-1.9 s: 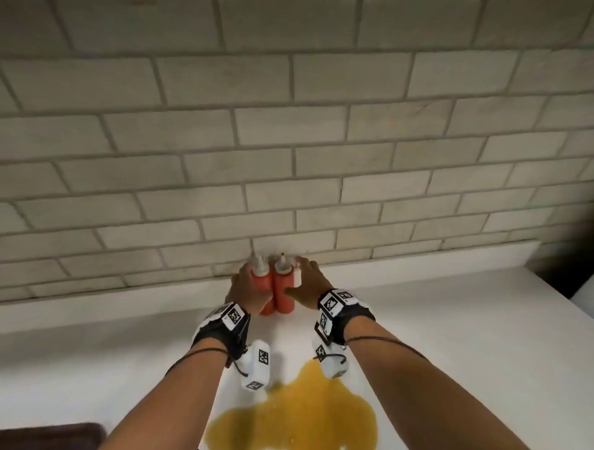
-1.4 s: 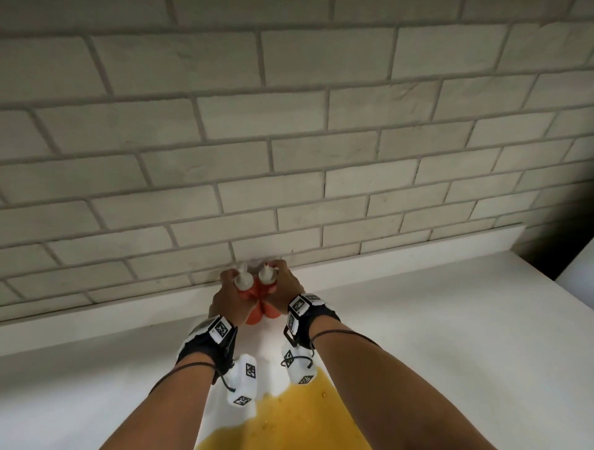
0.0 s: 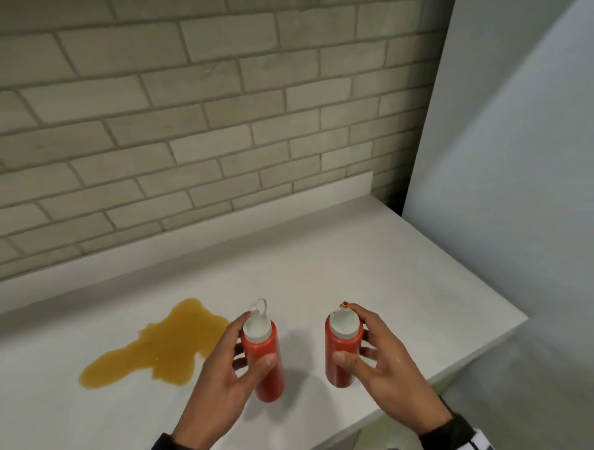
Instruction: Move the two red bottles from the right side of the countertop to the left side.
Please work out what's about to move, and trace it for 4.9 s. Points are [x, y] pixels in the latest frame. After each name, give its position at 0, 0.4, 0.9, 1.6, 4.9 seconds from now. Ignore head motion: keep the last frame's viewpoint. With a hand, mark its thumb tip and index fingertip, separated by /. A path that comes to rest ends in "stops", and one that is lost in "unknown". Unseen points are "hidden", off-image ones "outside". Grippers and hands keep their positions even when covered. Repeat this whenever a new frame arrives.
red squeeze bottle: [263, 357] [322, 300] [340, 214] [332, 180] hidden
red squeeze bottle: [343, 347] [375, 265] [372, 193] [347, 174] hidden
left hand: [274, 360]/[259, 312] [329, 313]/[319, 276] [341, 228]/[332, 203] [335, 179]/[318, 173] unknown
right hand: [336, 354]/[343, 310] [369, 296]/[374, 259] [362, 218]/[364, 194] [335, 184]/[333, 173] unknown

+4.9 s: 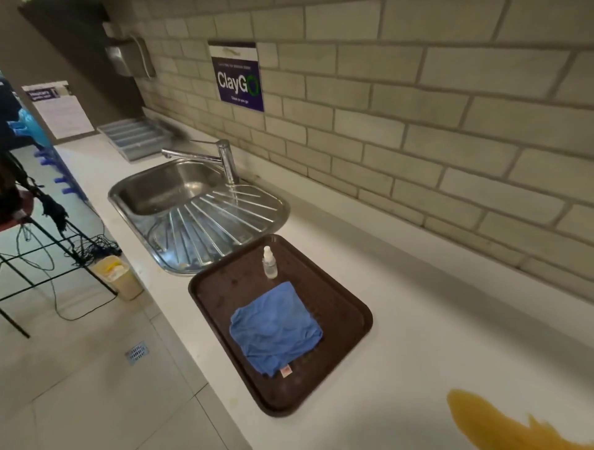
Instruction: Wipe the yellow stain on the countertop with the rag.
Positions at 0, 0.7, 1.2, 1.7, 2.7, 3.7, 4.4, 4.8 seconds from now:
small clear spray bottle: [269, 264] [269, 264] [270, 263] [282, 269] [368, 361] [572, 432] [536, 446] outside
blue rag: [275, 328] [275, 328] [266, 328] [274, 340] outside outside outside outside

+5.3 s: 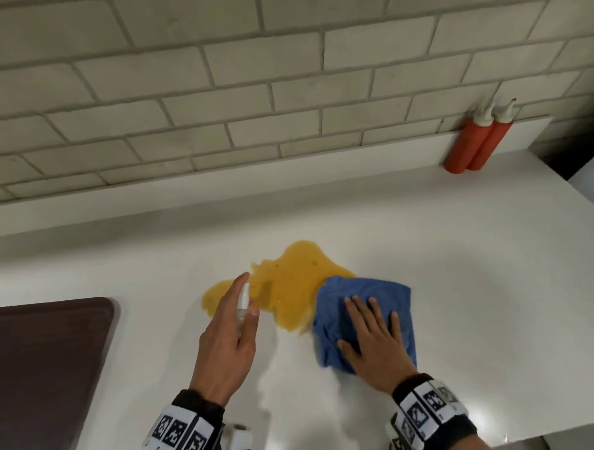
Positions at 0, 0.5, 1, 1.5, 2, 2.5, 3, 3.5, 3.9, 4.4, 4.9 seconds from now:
small clear spray bottle: [243, 303] [196, 310] [166, 316] [134, 344] [144, 348] [146, 339] [129, 342] [105, 368] [81, 377] [80, 387] [113, 404]
blue rag: [363, 324] [326, 244] [273, 254] [223, 299] [277, 296] [326, 346] [323, 296] [231, 286] [261, 310] [186, 338] [306, 309]
left hand: [255, 307]/[249, 274] [207, 308]/[202, 278] [178, 314]/[174, 285] [147, 342]/[144, 311] [158, 347]/[156, 314] [160, 333]/[159, 313] [146, 330]/[144, 303] [122, 357]/[119, 328] [101, 363]/[100, 335] [97, 380]/[96, 349] [133, 392]/[131, 361]
right hand: [342, 341]/[348, 301] [306, 261]/[311, 232] [258, 271]/[253, 244] [195, 313]/[200, 296] [247, 310]/[260, 279] [292, 358]/[306, 332] [293, 302]/[304, 273] [200, 304]/[211, 276] [232, 325]/[246, 291] [157, 371]/[163, 332] [274, 325]/[287, 290]

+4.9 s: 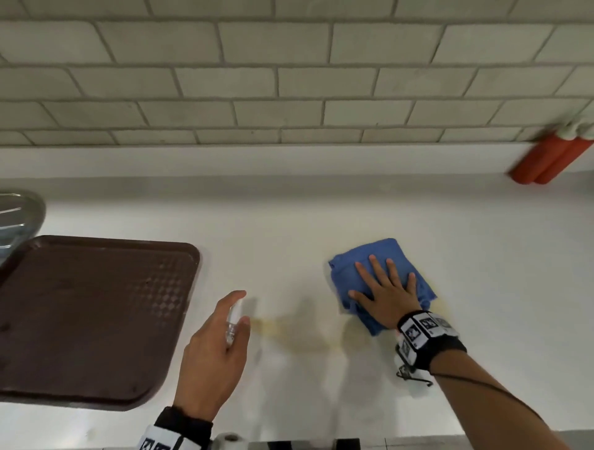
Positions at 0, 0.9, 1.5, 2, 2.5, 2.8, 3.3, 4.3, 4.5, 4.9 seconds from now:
small clear spray bottle: [232, 326] [279, 283] [239, 275] [224, 265] [201, 268] [195, 296] [197, 322] [376, 288] [405, 254] [404, 212]
blue rag: [381, 282] [427, 288] [340, 236] [337, 237] [276, 295] [295, 274] [314, 321] [472, 331] [471, 343] [471, 350]
left hand: [248, 319]/[247, 293] [290, 278]/[288, 259] [253, 266]/[250, 245] [239, 259]/[238, 238] [214, 261]/[213, 241] [209, 287]/[210, 265] [213, 314]/[210, 289] [384, 290]/[385, 273] [410, 258]/[410, 244] [408, 214]/[407, 205]
right hand: [351, 291]/[359, 264] [395, 291]/[402, 264] [312, 243]/[320, 223] [310, 244]/[319, 221] [253, 318]/[254, 292] [266, 289]/[273, 258] [294, 347]/[291, 311] [443, 336]/[440, 321] [444, 352]/[441, 332] [443, 354]/[441, 333]

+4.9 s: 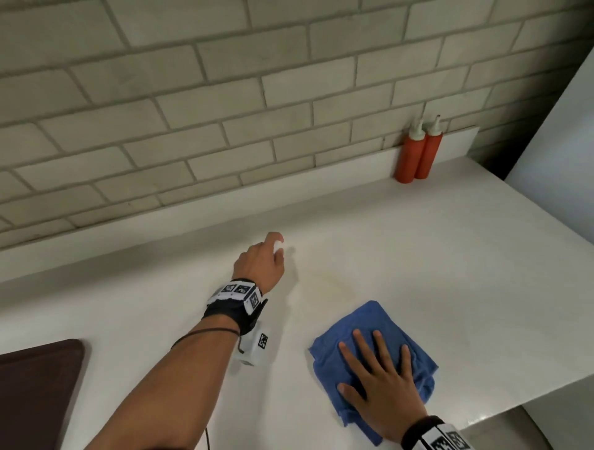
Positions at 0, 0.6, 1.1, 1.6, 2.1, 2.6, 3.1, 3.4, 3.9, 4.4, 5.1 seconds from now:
small clear spray bottle: [278, 248] [174, 267] [96, 297] [71, 314] [82, 338] [121, 359] [163, 410] [111, 444] outside outside outside
blue rag: [372, 367] [304, 283] [214, 321] [165, 316] [169, 359] [255, 391] [329, 415] [309, 404] [179, 420] [134, 443] outside
left hand: [279, 250]/[281, 240] [181, 267]/[184, 256] [106, 294]/[109, 278] [81, 306]/[85, 291] [94, 330]/[100, 311] [135, 353]/[139, 331] [180, 401]/[184, 377] [126, 435]/[133, 406] outside outside outside/[67, 422]
right hand: [342, 382]/[348, 357] [275, 294]/[283, 269] [188, 347]/[202, 330] [134, 344]/[142, 314] [139, 397]/[143, 362] [228, 431]/[229, 388] outside/[302, 406] [271, 433]/[284, 394] outside/[161, 399] outside/[112, 433] outside

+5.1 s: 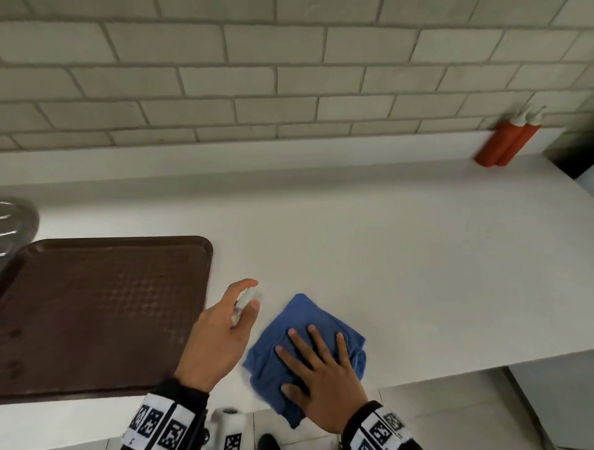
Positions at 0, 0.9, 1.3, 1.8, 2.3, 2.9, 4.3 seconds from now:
small clear spray bottle: [243, 304] [320, 251] [286, 250] [222, 240] [218, 236] [272, 216] [337, 239]
blue rag: [304, 357] [390, 230] [356, 220] [273, 237] [320, 201] [341, 281] [400, 273]
left hand: [257, 302]/[260, 281] [331, 248]/[328, 233] [297, 246]/[293, 229] [235, 236]/[233, 222] [232, 229]/[232, 216] [282, 212]/[283, 200] [347, 236]/[345, 222]
right hand: [283, 390]/[282, 358] [365, 234]/[366, 216] [331, 226]/[331, 209] [253, 249]/[248, 234] [298, 203]/[305, 188] [325, 307]/[319, 279] [384, 288]/[374, 270]

